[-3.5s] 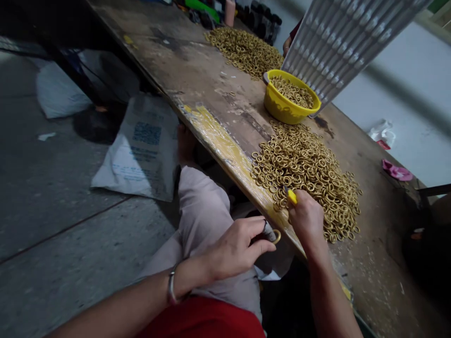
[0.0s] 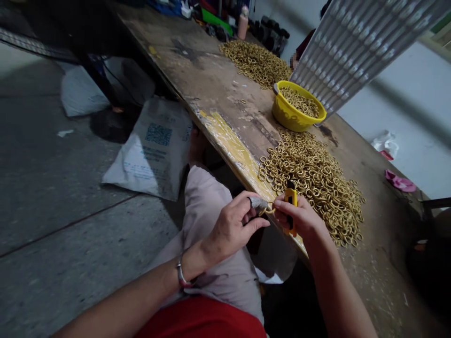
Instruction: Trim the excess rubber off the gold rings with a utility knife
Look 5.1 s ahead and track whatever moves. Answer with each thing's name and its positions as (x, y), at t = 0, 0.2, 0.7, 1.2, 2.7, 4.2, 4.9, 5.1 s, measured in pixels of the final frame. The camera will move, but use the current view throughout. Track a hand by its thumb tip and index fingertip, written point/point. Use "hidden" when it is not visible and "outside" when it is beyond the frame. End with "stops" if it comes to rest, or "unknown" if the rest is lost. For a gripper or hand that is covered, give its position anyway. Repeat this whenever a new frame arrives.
yellow utility knife: (290, 207) (291, 217) (287, 226) (278, 232) (278, 239) (273, 231) (270, 183) (262, 177)
gold ring: (270, 208) (271, 216) (267, 219) (271, 221) (262, 213) (263, 213) hidden hidden
left hand: (265, 216)/(263, 208) (265, 221)/(262, 221) (268, 228)/(267, 224) (272, 230)/(268, 226) (269, 214)/(263, 221) (267, 223)/(262, 226) (274, 275)/(271, 274) (272, 278)/(267, 277)
right hand: (275, 202)/(279, 211) (275, 209)/(279, 215) (276, 222)/(280, 236) (280, 230)/(274, 231) (269, 227)/(259, 218) (277, 230)/(268, 226) (269, 184)/(268, 186) (266, 182)/(265, 183)

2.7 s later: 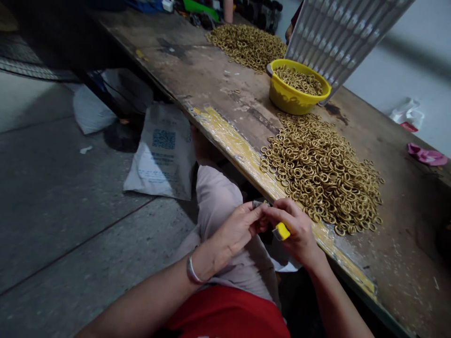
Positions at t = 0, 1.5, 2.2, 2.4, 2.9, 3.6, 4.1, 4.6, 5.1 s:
yellow utility knife: (283, 231) (280, 221) (273, 173) (265, 168) (299, 199) (287, 223) (296, 183) (296, 177) (292, 203)
gold ring: hidden hidden hidden hidden (273, 193) (277, 212) (284, 232) hidden hidden
left hand: (271, 206)/(267, 213) (270, 215)/(266, 219) (285, 265)/(282, 263) (284, 267)/(279, 267) (275, 199)/(272, 199) (280, 220)/(274, 224) (282, 239)/(276, 241) (269, 205)/(267, 200) (266, 203)/(265, 205)
right hand: (273, 219)/(261, 210) (283, 221)/(274, 217) (272, 175)/(272, 176) (269, 172)/(268, 174) (279, 194)/(277, 200) (288, 222)/(279, 220) (299, 186)/(296, 185) (276, 180)/(278, 187) (275, 200)/(280, 214)

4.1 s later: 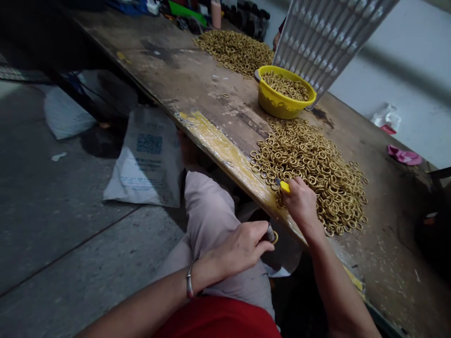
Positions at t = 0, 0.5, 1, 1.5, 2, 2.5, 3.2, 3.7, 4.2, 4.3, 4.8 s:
yellow utility knife: (285, 187) (285, 181) (280, 208) (268, 217) (268, 178) (272, 183) (267, 219) (283, 196) (269, 181) (275, 183) (280, 207)
gold ring: hidden hidden (255, 203) (258, 207) (270, 237) hidden hidden hidden hidden hidden hidden
gold ring: hidden hidden hidden hidden hidden (252, 187) (254, 206) (265, 233) hidden hidden hidden
left hand: (271, 244)/(265, 248) (258, 211)/(256, 205) (254, 209)/(253, 212) (257, 213)/(255, 217) (271, 244)/(262, 244) (247, 204)/(246, 201) (254, 213)/(251, 216) (261, 233)/(257, 240) (264, 230)/(258, 229) (253, 210)/(249, 213) (255, 214)/(253, 218)
right hand: (289, 190)/(285, 188) (264, 185)/(267, 192) (263, 206)/(268, 220) (270, 213)/(267, 215) (272, 181)/(271, 182) (254, 183)/(260, 191) (268, 217)/(265, 220) (285, 199)/(282, 200) (273, 185)/(272, 186) (272, 185)/(270, 189) (260, 207)/(257, 213)

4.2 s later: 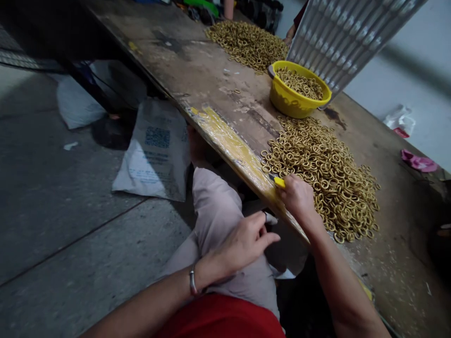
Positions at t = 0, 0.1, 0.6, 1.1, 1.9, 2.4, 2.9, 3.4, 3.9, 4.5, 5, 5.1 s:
yellow utility knife: (280, 183) (287, 186) (297, 213) (281, 224) (278, 184) (290, 209) (286, 216) (274, 218) (283, 188) (284, 214) (276, 217) (276, 218)
gold ring: hidden hidden (269, 212) (274, 215) (284, 248) hidden hidden hidden hidden hidden hidden hidden
gold ring: hidden hidden hidden hidden hidden (272, 209) (263, 210) (265, 211) (279, 251) hidden hidden hidden
left hand: (276, 234)/(270, 232) (266, 213)/(262, 216) (273, 220)/(267, 222) (272, 224)/(267, 229) (285, 257)/(277, 252) (263, 216)/(265, 215) (264, 217)/(258, 223) (265, 222)/(258, 231) (281, 259)/(278, 249) (263, 214)/(261, 214) stops
right hand: (284, 187)/(283, 188) (284, 187)/(282, 191) (276, 212)/(271, 217) (285, 220)/(277, 220) (280, 187)/(281, 191) (275, 204)/(280, 207) (273, 214)/(277, 224) (283, 213)/(279, 215) (290, 191)/(288, 193) (270, 201)/(274, 210) (275, 215)/(273, 219) (273, 212)/(273, 217)

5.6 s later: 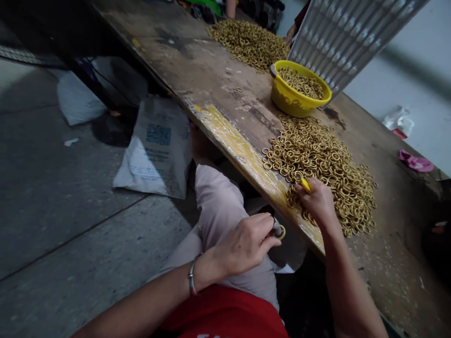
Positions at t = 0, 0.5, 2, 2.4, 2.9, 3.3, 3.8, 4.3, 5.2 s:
yellow utility knife: (305, 185) (302, 183) (302, 196) (288, 194) (292, 205) (284, 218) (295, 197) (295, 202) (297, 212)
gold ring: hidden hidden hidden hidden (268, 207) (265, 212) (282, 241) hidden hidden
left hand: (279, 241)/(273, 244) (275, 219)/(270, 217) (289, 259)/(284, 267) (277, 252)/(276, 241) (268, 209)/(263, 212) (270, 220)/(262, 224) (276, 242)/(271, 252) (273, 249)/(271, 245) (271, 213)/(273, 212)
right hand: (297, 185)/(299, 191) (296, 185)/(297, 191) (298, 196)/(296, 201) (290, 196)/(289, 198) (274, 205)/(272, 212) (276, 214)/(269, 215) (302, 204)/(297, 205) (299, 205)/(298, 208) (285, 204)/(285, 208)

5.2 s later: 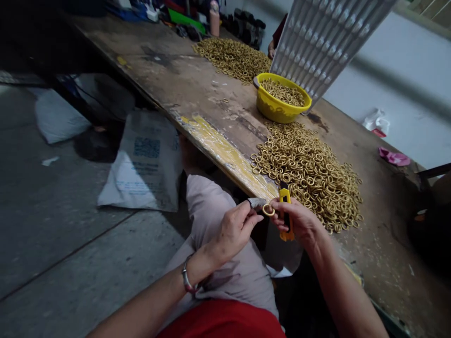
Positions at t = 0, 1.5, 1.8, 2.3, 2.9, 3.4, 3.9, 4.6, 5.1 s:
yellow utility knife: (285, 212) (277, 249) (293, 221) (293, 208) (282, 223) (269, 236) (279, 205) (290, 223) (276, 233)
gold ring: (268, 209) (277, 241) (278, 252) hidden hidden hidden hidden hidden hidden
gold ring: hidden hidden hidden (275, 210) (263, 224) (264, 225) (280, 249) hidden hidden
left hand: (261, 216)/(263, 215) (277, 256)/(272, 262) (275, 259)/(269, 266) (266, 223)/(265, 225) (260, 229)/(256, 235) (260, 230)/(257, 237) (277, 256)/(272, 256) (274, 223)/(271, 226) (271, 231)/(268, 237)
right hand: (273, 206)/(274, 209) (287, 242)/(281, 241) (297, 223)/(290, 219) (280, 210)/(282, 217) (268, 217)/(274, 229) (271, 230)/(268, 233) (283, 207)/(283, 208) (274, 215)/(270, 222) (278, 228)/(272, 227)

